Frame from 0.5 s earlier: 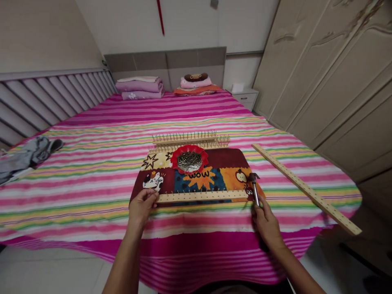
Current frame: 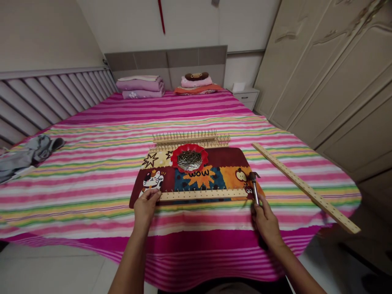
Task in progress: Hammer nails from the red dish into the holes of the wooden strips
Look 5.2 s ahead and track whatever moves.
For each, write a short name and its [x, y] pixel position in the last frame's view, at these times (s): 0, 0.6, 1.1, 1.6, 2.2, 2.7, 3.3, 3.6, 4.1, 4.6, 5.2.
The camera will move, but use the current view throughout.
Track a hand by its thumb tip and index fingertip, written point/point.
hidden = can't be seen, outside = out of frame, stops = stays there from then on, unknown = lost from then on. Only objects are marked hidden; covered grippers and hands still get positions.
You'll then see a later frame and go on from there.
claw hammer with black grip: hidden [220, 205] [176, 206] [254, 196] [256, 203] [255, 203] [257, 204] [256, 204] [256, 205] [254, 203] [172, 207]
small metal nail: hidden hidden hidden hidden hidden [177, 165] [150, 191] [149, 191] [152, 190] [155, 191] [156, 193]
left hand: [161, 191]/[159, 192] [160, 194]/[161, 194] [160, 194]/[161, 196] [156, 193]/[157, 190] [183, 164]/[181, 166] [178, 162]/[176, 166] [150, 196]/[150, 190] [150, 193]/[148, 190] [153, 190]/[152, 189] [154, 192]/[155, 191] [154, 194]/[156, 194]

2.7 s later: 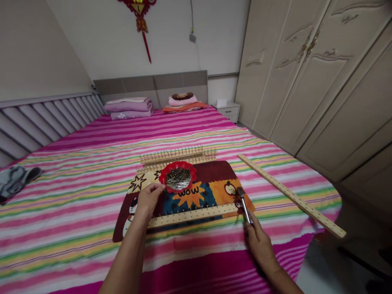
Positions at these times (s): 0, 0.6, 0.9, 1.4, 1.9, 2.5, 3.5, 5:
claw hammer with black grip: [247, 219] [249, 220] [249, 220] [248, 221] [244, 220] [159, 237] [249, 219] [250, 219]
small metal nail: [164, 187] [135, 220] [135, 220] [139, 218] [142, 219] [143, 221] hidden hidden
left hand: [165, 184]/[164, 188] [135, 226]/[135, 218] [135, 223]/[133, 219] [139, 218]/[139, 216] [141, 220]/[142, 219] [141, 223]/[144, 222] [150, 205]/[151, 202] [133, 220]/[130, 221]
right hand: [248, 222]/[246, 209] [247, 223]/[247, 211] [247, 223]/[247, 211] [247, 223]/[247, 211] [242, 224]/[243, 208] [158, 240]/[150, 223] [249, 222]/[249, 209] [248, 222]/[249, 211]

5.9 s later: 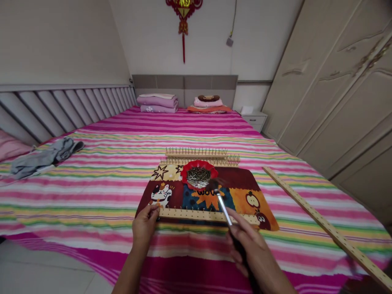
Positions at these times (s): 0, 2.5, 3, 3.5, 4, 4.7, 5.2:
claw hammer with black grip: [231, 226] [278, 247] [279, 245] [280, 251] stops
perforated wooden strip: [202, 216] [202, 216] [202, 216] [202, 216] [202, 216] [201, 211] [202, 207]
right hand: [231, 223]/[228, 207] [280, 244]/[278, 237] [279, 244]/[277, 235] [281, 246]/[280, 237] [283, 248]/[282, 239] [280, 249]/[281, 239] [279, 246]/[281, 238]

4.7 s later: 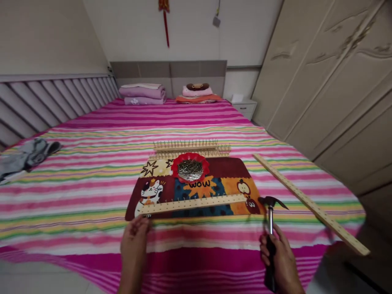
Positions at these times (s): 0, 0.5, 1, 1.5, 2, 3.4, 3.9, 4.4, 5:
claw hammer with black grip: [270, 234] [270, 232] [270, 229] [272, 228] [270, 230] [239, 235] [166, 215] [168, 214] [190, 231]
small metal nail: hidden hidden hidden hidden [182, 170] [146, 200] [147, 200] [147, 200] hidden
left hand: [151, 217]/[146, 213] [152, 208]/[149, 202] [179, 173]/[181, 173] [183, 175]/[186, 178] [183, 170]/[183, 170] [147, 199]/[146, 201] [147, 200]/[148, 203] [147, 201]/[148, 203] [146, 202]/[146, 200]
right hand: [269, 231]/[270, 221] [268, 228]/[269, 220] [269, 227]/[269, 220] [269, 227]/[265, 227] [267, 227]/[264, 224] [238, 239]/[235, 225] [167, 218]/[158, 203] [165, 216]/[157, 201] [190, 232]/[182, 214]

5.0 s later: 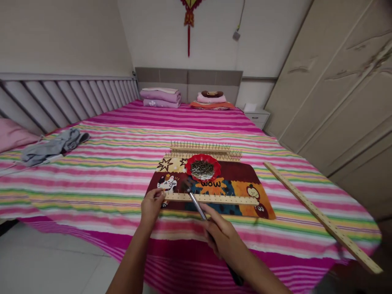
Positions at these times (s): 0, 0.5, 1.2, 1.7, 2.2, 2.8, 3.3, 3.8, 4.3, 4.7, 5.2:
claw hammer with black grip: [205, 220] [283, 259] [285, 236] [276, 237] [284, 228] [286, 226] [290, 228] [291, 228] [291, 229] [290, 229] [285, 233]
small metal nail: hidden hidden hidden hidden hidden [207, 171] [241, 196] [245, 203] [243, 200] [244, 201] [245, 203]
left hand: [164, 193]/[163, 191] [195, 227]/[194, 223] [225, 207]/[221, 204] [223, 214]/[221, 213] [211, 174]/[209, 174] [209, 171]/[207, 172] [244, 195]/[236, 191] [252, 202]/[238, 198] [244, 201]/[238, 199] [245, 202]/[241, 200] [245, 204]/[244, 204]
right hand: [206, 220]/[198, 205] [283, 261]/[280, 244] [290, 233]/[280, 222] [278, 240]/[268, 226] [288, 228]/[283, 221] [290, 225]/[282, 219] [293, 227]/[286, 218] [294, 228]/[286, 217] [294, 228]/[286, 217] [293, 228]/[285, 217] [289, 234]/[274, 217]

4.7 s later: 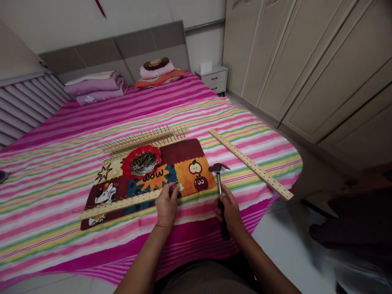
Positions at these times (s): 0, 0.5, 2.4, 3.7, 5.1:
claw hammer with black grip: [220, 194] [201, 208] [217, 195] [217, 195] [194, 214]
small metal nail: hidden hidden [140, 169] [172, 189] [175, 188]
left hand: [177, 187]/[176, 185] [180, 188]/[181, 188] [141, 170]/[141, 168] [173, 188]/[172, 189] [174, 190]/[177, 191]
right hand: [220, 194]/[220, 183] [200, 210]/[196, 194] [216, 194]/[217, 185] [216, 195]/[217, 183] [191, 212]/[191, 196]

